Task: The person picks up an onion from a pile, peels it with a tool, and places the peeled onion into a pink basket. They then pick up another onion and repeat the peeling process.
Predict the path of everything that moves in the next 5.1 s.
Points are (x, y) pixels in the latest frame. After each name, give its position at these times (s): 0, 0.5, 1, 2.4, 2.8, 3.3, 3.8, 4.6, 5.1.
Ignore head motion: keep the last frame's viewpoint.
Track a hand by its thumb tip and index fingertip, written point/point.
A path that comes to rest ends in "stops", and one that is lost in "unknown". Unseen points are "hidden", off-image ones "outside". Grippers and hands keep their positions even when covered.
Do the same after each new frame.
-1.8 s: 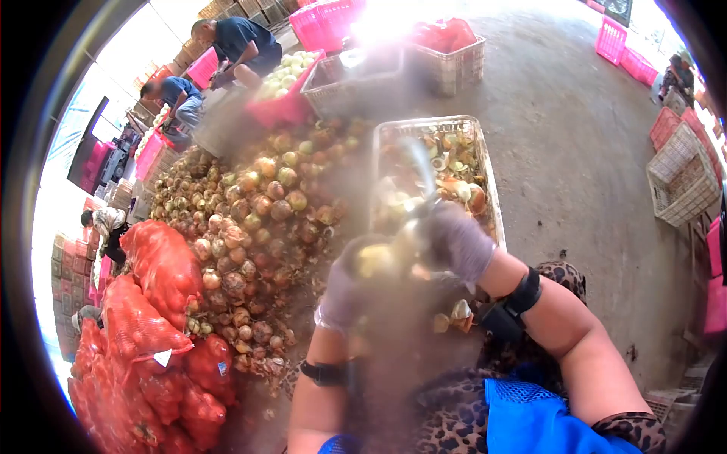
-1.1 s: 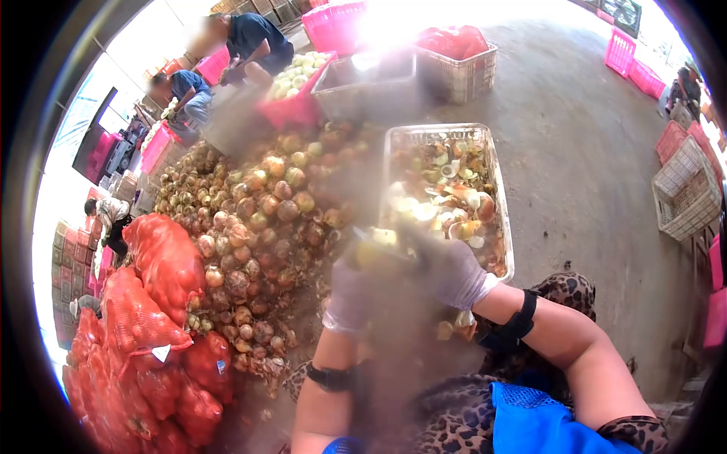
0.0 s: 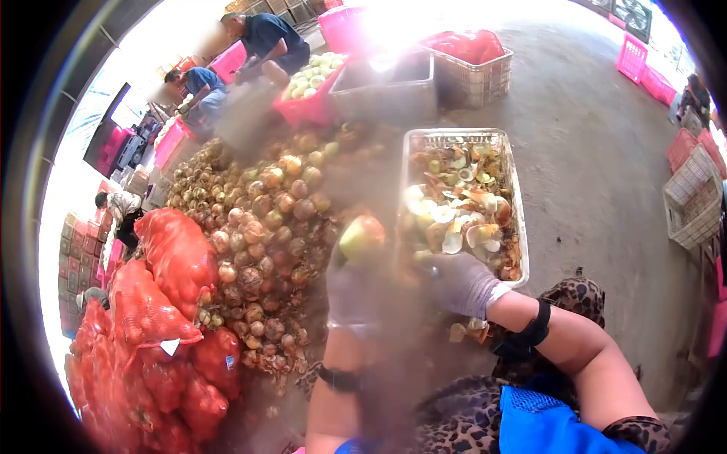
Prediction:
curved peeling knife: (407, 263) (411, 256) (429, 227) (480, 189) (522, 160) (437, 222) (463, 197) (445, 212) (433, 222)
yellow-green onion: (362, 239) (379, 238) (407, 247) (441, 245) (427, 247) (438, 253) (442, 252) hidden hidden
left hand: (379, 243)/(366, 221) (367, 242)/(385, 228) (413, 254)/(409, 236) (448, 257)/(433, 233) (435, 248)/(432, 220) (452, 253)/(427, 226) (424, 250)/(441, 234) outside (274, 375)/(260, 366)
right hand: (429, 284)/(424, 268) (441, 264)/(438, 242) (424, 252)/(427, 225) (456, 227)/(455, 227) (505, 170)/(512, 166) (450, 260)/(457, 244) (450, 252)/(448, 237) (459, 217)/(453, 204) (444, 246)/(442, 236)

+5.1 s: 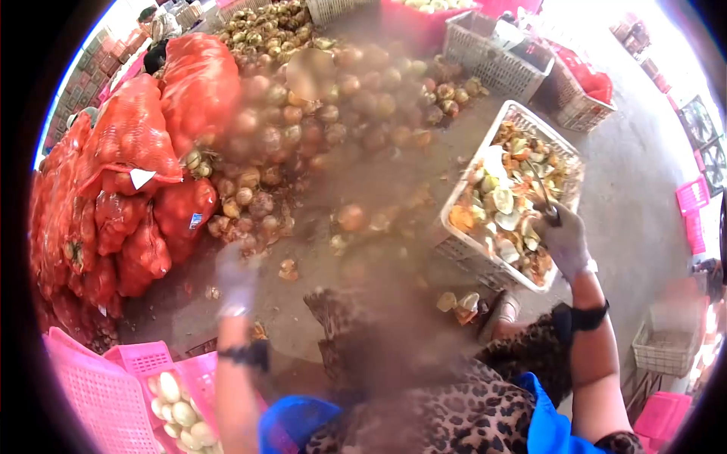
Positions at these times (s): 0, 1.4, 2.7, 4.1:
curved peeling knife: (543, 193) (546, 254) (508, 239) (556, 206)
orange-skinned onion: (351, 217) (512, 192) (506, 214) (528, 222)
left hand: (255, 259)/(243, 241) (523, 218)/(528, 178) (529, 227)/(514, 192) (527, 186)/(541, 196)
right hand: (541, 221)/(540, 210) (551, 277)/(546, 256) (515, 273)/(517, 263) (552, 219)/(550, 206)

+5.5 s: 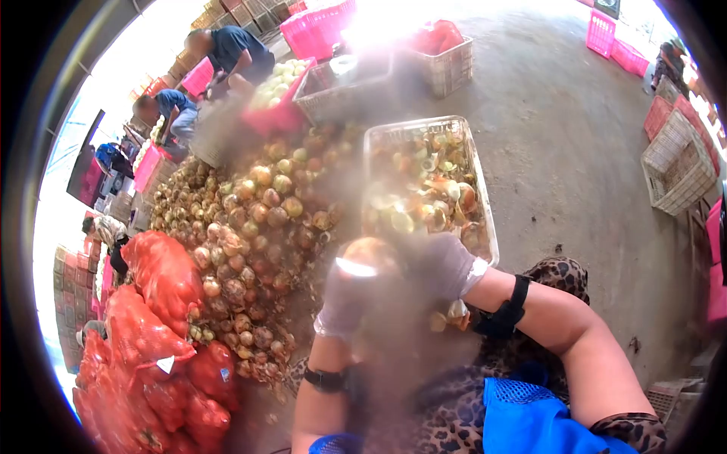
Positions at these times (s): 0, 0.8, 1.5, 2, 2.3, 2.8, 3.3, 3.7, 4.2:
curved peeling knife: (375, 272) (412, 218) (370, 245) (399, 176) (375, 206) (401, 200) (328, 251) (344, 255) (342, 256)
orange-skinned onion: (368, 260) (334, 239) (333, 231) (356, 249) (353, 262) (315, 246) (322, 243) (331, 249) (335, 248)
left hand: (381, 271)/(379, 242) (345, 253)/(350, 220) (344, 252)/(339, 221) (366, 250)/(354, 223) (365, 267)/(363, 251) (329, 259)/(330, 233) (338, 267)/(336, 232) (338, 268)/(345, 239) (364, 271)/(353, 240)
right hand: (406, 274)/(395, 233) (422, 229)/(426, 214) (382, 270)/(377, 256) (388, 227)/(392, 232) (379, 257)/(379, 257) (401, 212)/(410, 194) (364, 276)/(346, 233) (369, 271)/(344, 230) (377, 285)/(355, 246)

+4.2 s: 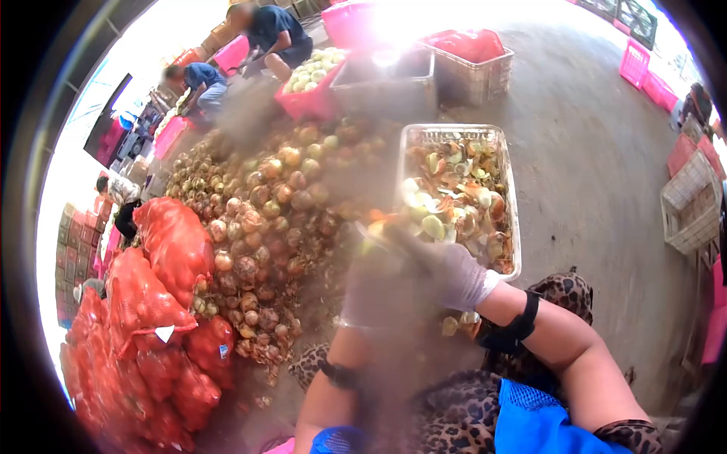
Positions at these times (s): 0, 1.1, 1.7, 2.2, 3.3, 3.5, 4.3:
curved peeling knife: (384, 245) (429, 196) (435, 212) (456, 186) (440, 200) stops
orange-skinned onion: (382, 236) (389, 252) (396, 258) (406, 258) (413, 254) (402, 255) (410, 251)
left hand: (412, 263)/(397, 231) (393, 281)/(393, 224) (391, 293)/(395, 227) (406, 263)/(400, 229) (411, 275)/(393, 216) (418, 274)/(373, 208) (432, 266)/(412, 226)
right hand: (415, 279)/(399, 237) (435, 247)/(432, 198) (433, 227)/(421, 213) (439, 228)/(440, 221) (449, 222)/(447, 202) (446, 243)/(441, 205) (447, 226)/(447, 201)

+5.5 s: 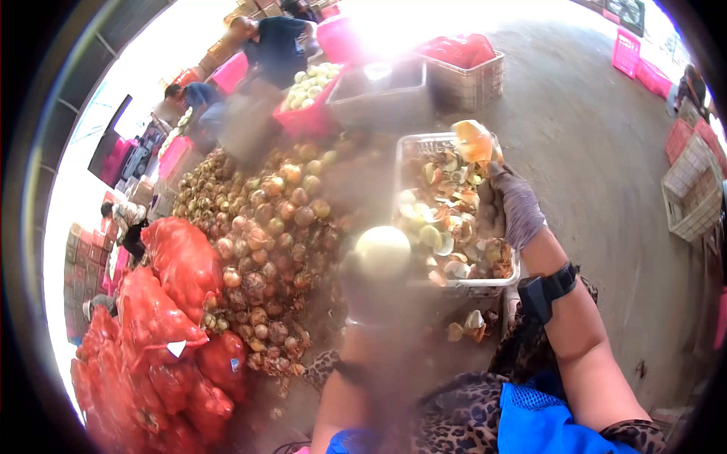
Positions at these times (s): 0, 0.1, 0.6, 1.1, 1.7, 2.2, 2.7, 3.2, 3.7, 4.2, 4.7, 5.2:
curved peeling knife: (498, 159) (477, 196) hidden hidden (429, 239) (451, 222) (449, 211) (432, 217) (402, 253) hidden hidden hidden
orange-skinned onion: (383, 252) (373, 255) outside hidden hidden hidden hidden hidden hidden hidden hidden hidden
large golden onion: hidden hidden hidden hidden hidden (302, 314) (356, 274) (356, 274) (315, 287) (376, 315) (393, 304) (362, 309)
left hand: (365, 243)/(400, 226) (348, 262)/(382, 238) outside outside (260, 339)/(256, 342) (269, 312)/(266, 318) (263, 315)/(259, 314) (313, 301)/(301, 300) (255, 296)/(277, 288) (313, 410)/(309, 407) (372, 411)/(338, 392) (379, 429)/(331, 401)
right hand: (484, 174)/(484, 182) (482, 200)/(489, 174) (447, 242)/(440, 226) (418, 280)/(410, 266) (441, 247)/(438, 231) (462, 230)/(458, 219) (459, 221)/(456, 213) (440, 229)/(436, 217) (418, 277)/(409, 270) (336, 427)/(328, 415) (340, 431)/(333, 422) (381, 362)/(369, 361)

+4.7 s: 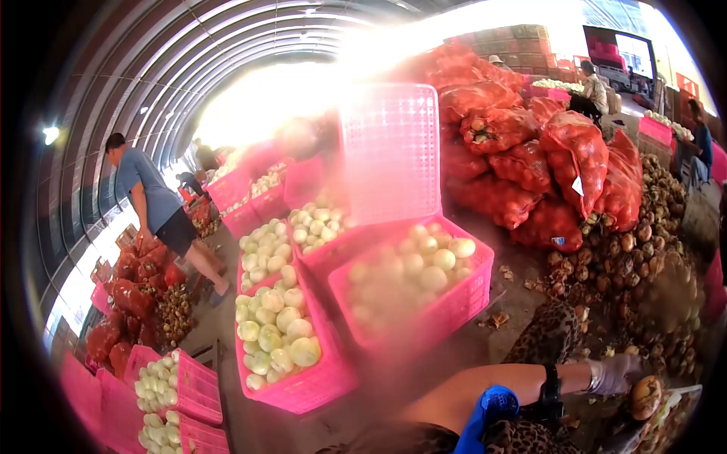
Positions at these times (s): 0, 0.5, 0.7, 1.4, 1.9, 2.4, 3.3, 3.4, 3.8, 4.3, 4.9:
curved peeling knife: hidden hidden (673, 381) (680, 391) (677, 393) (671, 393) (692, 380) (692, 380) hidden hidden (692, 369)
large golden onion: (645, 397) (647, 375) (645, 360) (666, 359) (666, 361) (657, 369) (652, 372) (647, 377) (647, 385) (662, 368) (662, 373)
left hand: (622, 390)/(635, 364) (626, 397)/(639, 360) (642, 379)/(650, 350) (688, 380)/(698, 364) (691, 378)/(696, 371) (688, 379)/(691, 373) (685, 383)/(685, 382) (682, 379)/(681, 381) (685, 395)/(684, 391) (694, 334)/(701, 344) (688, 387)/(693, 378)
right hand: (627, 368)/(618, 360) (644, 393)/(634, 384) (667, 382)/(666, 377) (674, 399)/(683, 392) (673, 401)/(672, 406) (667, 409)/(669, 411) unknown

